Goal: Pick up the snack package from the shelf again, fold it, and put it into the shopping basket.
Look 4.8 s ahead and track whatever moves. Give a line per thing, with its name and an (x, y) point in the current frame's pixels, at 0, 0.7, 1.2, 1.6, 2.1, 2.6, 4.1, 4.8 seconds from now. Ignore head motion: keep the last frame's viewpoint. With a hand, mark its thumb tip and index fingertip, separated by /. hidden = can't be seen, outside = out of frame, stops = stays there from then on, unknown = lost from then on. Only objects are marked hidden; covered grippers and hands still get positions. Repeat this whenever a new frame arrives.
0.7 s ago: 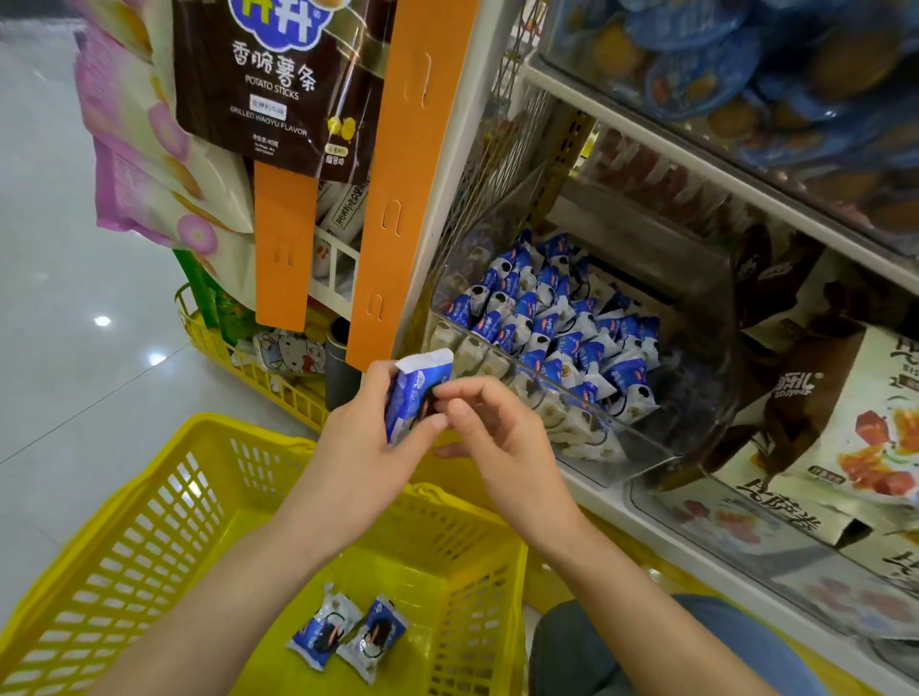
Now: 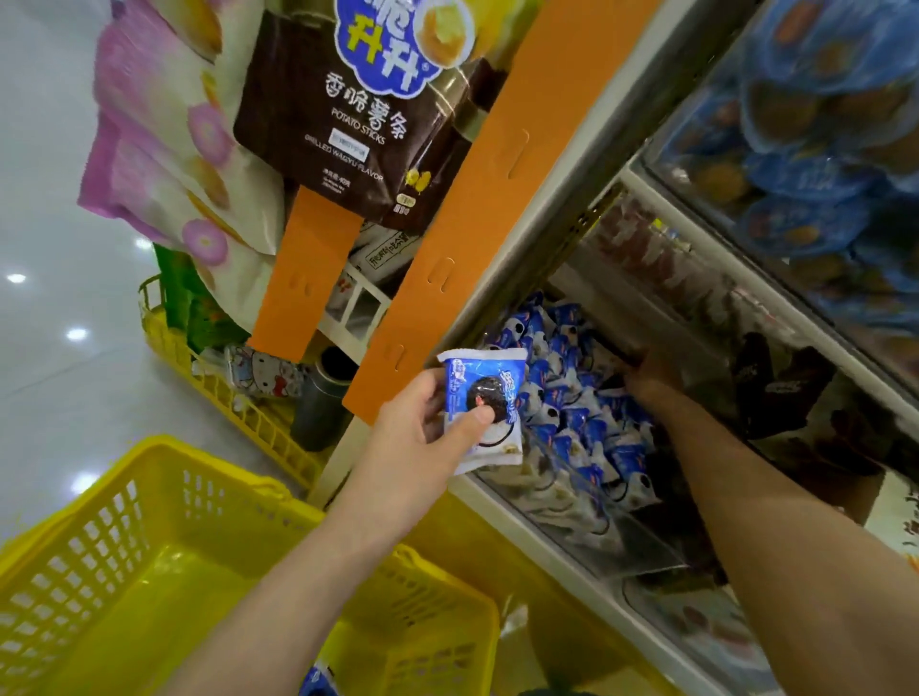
blue and white cookie packet: (484, 409) (484, 401) (471, 428) (465, 420) (473, 421) (492, 429) (471, 410) (529, 438)
blue and white cookie packet: hidden (637, 318) (586, 353) (524, 395) (642, 343) hidden hidden hidden
left hand: (492, 406)/(491, 379) (491, 389)/(488, 372) (527, 417)/(501, 369) (500, 403)/(500, 373) (492, 397)/(488, 356) (485, 396)/(498, 383) (486, 406)/(472, 376) (550, 474)/(534, 397)
right hand: (610, 355)/(624, 354) (656, 307)/(656, 309) (522, 402)/(495, 415) (531, 403)/(518, 402) (642, 346)/(654, 349) (621, 327)/(606, 338) (501, 430)/(510, 424) (543, 431)/(532, 417)

